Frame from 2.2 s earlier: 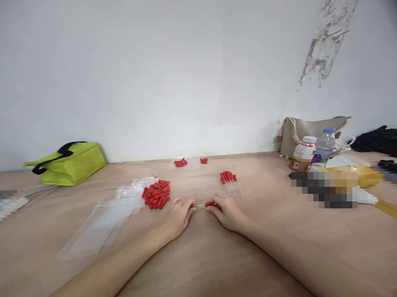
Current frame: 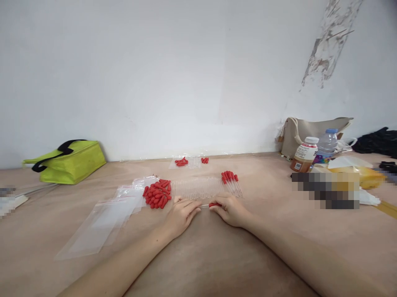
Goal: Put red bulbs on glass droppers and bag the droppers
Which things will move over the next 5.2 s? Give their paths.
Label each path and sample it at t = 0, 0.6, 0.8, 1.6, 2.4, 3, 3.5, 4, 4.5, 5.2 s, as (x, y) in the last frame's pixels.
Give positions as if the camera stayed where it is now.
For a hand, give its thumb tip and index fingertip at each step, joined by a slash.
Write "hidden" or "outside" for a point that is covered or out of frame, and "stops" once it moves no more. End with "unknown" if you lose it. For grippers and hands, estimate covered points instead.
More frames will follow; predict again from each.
glass dropper with red bulb: (207, 205) (207, 208) (210, 197) (237, 179) hidden hidden hidden hidden hidden hidden
red rubber bulb: hidden hidden hidden hidden hidden hidden (166, 178) (181, 179) (199, 215) (199, 211)
glass dropper tube: hidden hidden hidden hidden hidden hidden (217, 182) (225, 191) (214, 205) (211, 210)
left hand: (199, 209)/(204, 206) (198, 209)/(200, 212) (200, 204)/(203, 209) (204, 218)/(208, 215) (204, 217)/(208, 214) (176, 187)/(175, 189) (171, 181)/(169, 181) (184, 183)/(185, 184) (200, 216)/(202, 218) (200, 213)/(204, 214)
right hand: (213, 207)/(209, 208) (212, 209)/(209, 211) (211, 197)/(210, 189) (236, 177)/(241, 174) (226, 184)/(228, 189) (222, 186)/(223, 184) (220, 184)/(222, 189) (229, 197)/(229, 201) (223, 208)/(216, 208) (219, 213)/(213, 214)

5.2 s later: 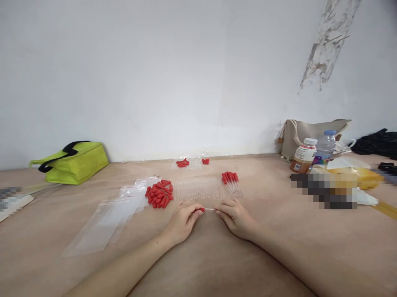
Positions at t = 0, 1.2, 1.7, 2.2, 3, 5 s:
red rubber bulb: (200, 210) (198, 219) (203, 200) (210, 190) (218, 178) (220, 178)
glass dropper tube: (212, 210) (209, 218) (214, 206) (218, 197) (223, 187) hidden
left hand: (202, 212)/(205, 213) (204, 221)/(204, 222) (200, 215)/(200, 197) (200, 214)/(202, 211) (200, 214)/(202, 211) (177, 197)/(175, 194)
right hand: (220, 212)/(214, 214) (213, 217)/(213, 222) (221, 208)/(221, 212) unknown

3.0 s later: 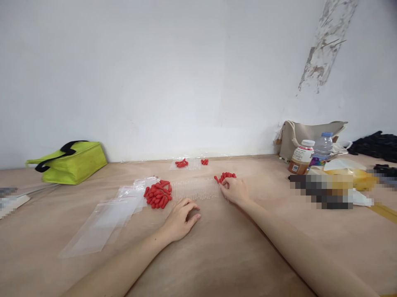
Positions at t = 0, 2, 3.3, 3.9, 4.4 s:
red rubber bulb: hidden hidden (193, 207) (196, 209) (199, 214)
glass dropper tube: hidden (220, 188) (211, 205) (207, 209) (207, 213)
left hand: (199, 215)/(201, 211) (176, 197)/(174, 194) (197, 212)/(198, 204) (199, 210)/(202, 211) (200, 214)/(204, 219)
right hand: (224, 184)/(224, 186) (223, 188)/(223, 191) (218, 205)/(214, 207) (215, 211)/(210, 212) (215, 211)/(209, 214)

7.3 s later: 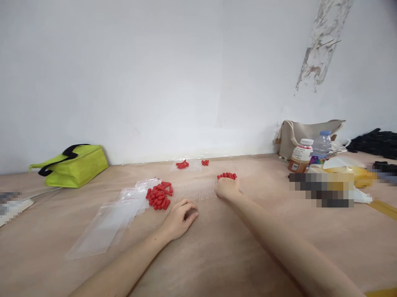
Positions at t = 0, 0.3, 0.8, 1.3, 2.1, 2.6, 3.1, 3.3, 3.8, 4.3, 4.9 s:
red rubber bulb: hidden hidden (166, 195) (173, 188) (200, 205) (198, 207) (200, 214) (201, 217) (199, 218) (215, 178) (229, 176)
glass dropper tube: hidden (216, 180) (223, 196) (219, 198) (212, 203) (209, 208) (211, 214) (212, 215) (210, 217) (223, 187) (231, 184)
left hand: (196, 212)/(198, 212) (175, 195)/(171, 197) (163, 211)/(166, 202) (174, 191)/(173, 191) (200, 208)/(203, 204) (202, 210)/(205, 209) (203, 215)/(206, 219) (204, 218)/(206, 222) (206, 220)/(208, 222) (200, 218)/(200, 201) (200, 218)/(202, 215)
right hand: (221, 186)/(220, 187) (221, 185)/(221, 186) (230, 200)/(231, 203) (231, 202)/(223, 200) (219, 208)/(213, 208) (216, 213)/(212, 218) (219, 214)/(215, 218) (220, 216)/(219, 220) (216, 218)/(214, 221) (226, 191)/(225, 195) (228, 183)/(230, 184)

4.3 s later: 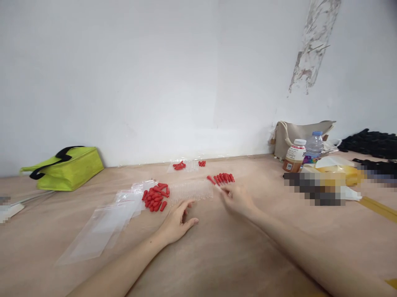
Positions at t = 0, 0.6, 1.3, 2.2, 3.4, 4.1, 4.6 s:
red rubber bulb: (211, 179) (225, 176) hidden hidden hidden hidden hidden
glass dropper tube: (219, 187) (227, 184) hidden hidden hidden hidden hidden
red rubber bulb: hidden hidden hidden hidden hidden (186, 203) (194, 210)
glass dropper tube: hidden hidden hidden hidden hidden (216, 178) (208, 207)
left hand: (196, 219)/(197, 202) (197, 219)/(199, 216) (197, 219)/(199, 216) (197, 218)/(199, 215) (170, 201)/(169, 201) (190, 204)/(191, 200) (197, 209)/(196, 207)
right hand: (222, 192)/(221, 196) (225, 183)/(226, 184) (226, 185)/(228, 186) (218, 186)/(224, 192) (212, 188)/(214, 188) (218, 186)/(218, 187) (216, 211)/(211, 211)

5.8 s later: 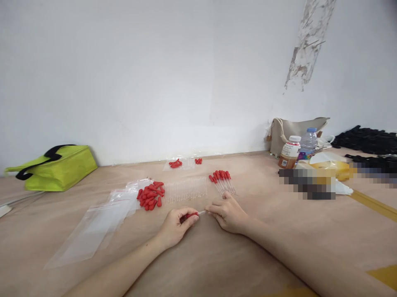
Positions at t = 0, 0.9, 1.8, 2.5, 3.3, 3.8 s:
red rubber bulb: (193, 214) (192, 221) (219, 170) hidden hidden hidden
glass dropper tube: (203, 212) (202, 220) (224, 180) hidden hidden hidden
red rubber bulb: hidden hidden hidden hidden (161, 193) (191, 210)
glass dropper tube: hidden hidden hidden hidden (208, 176) (211, 197)
left hand: (198, 217)/(200, 219) (198, 223)/(199, 225) (192, 218)/(198, 210) (193, 219)/(197, 220) (161, 202)/(159, 201) (184, 210)/(185, 213)
right hand: (212, 211)/(206, 212) (208, 220)/(207, 225) (225, 180)/(223, 181) (211, 181)/(214, 186) (211, 180)/(213, 182) (219, 202)/(213, 199)

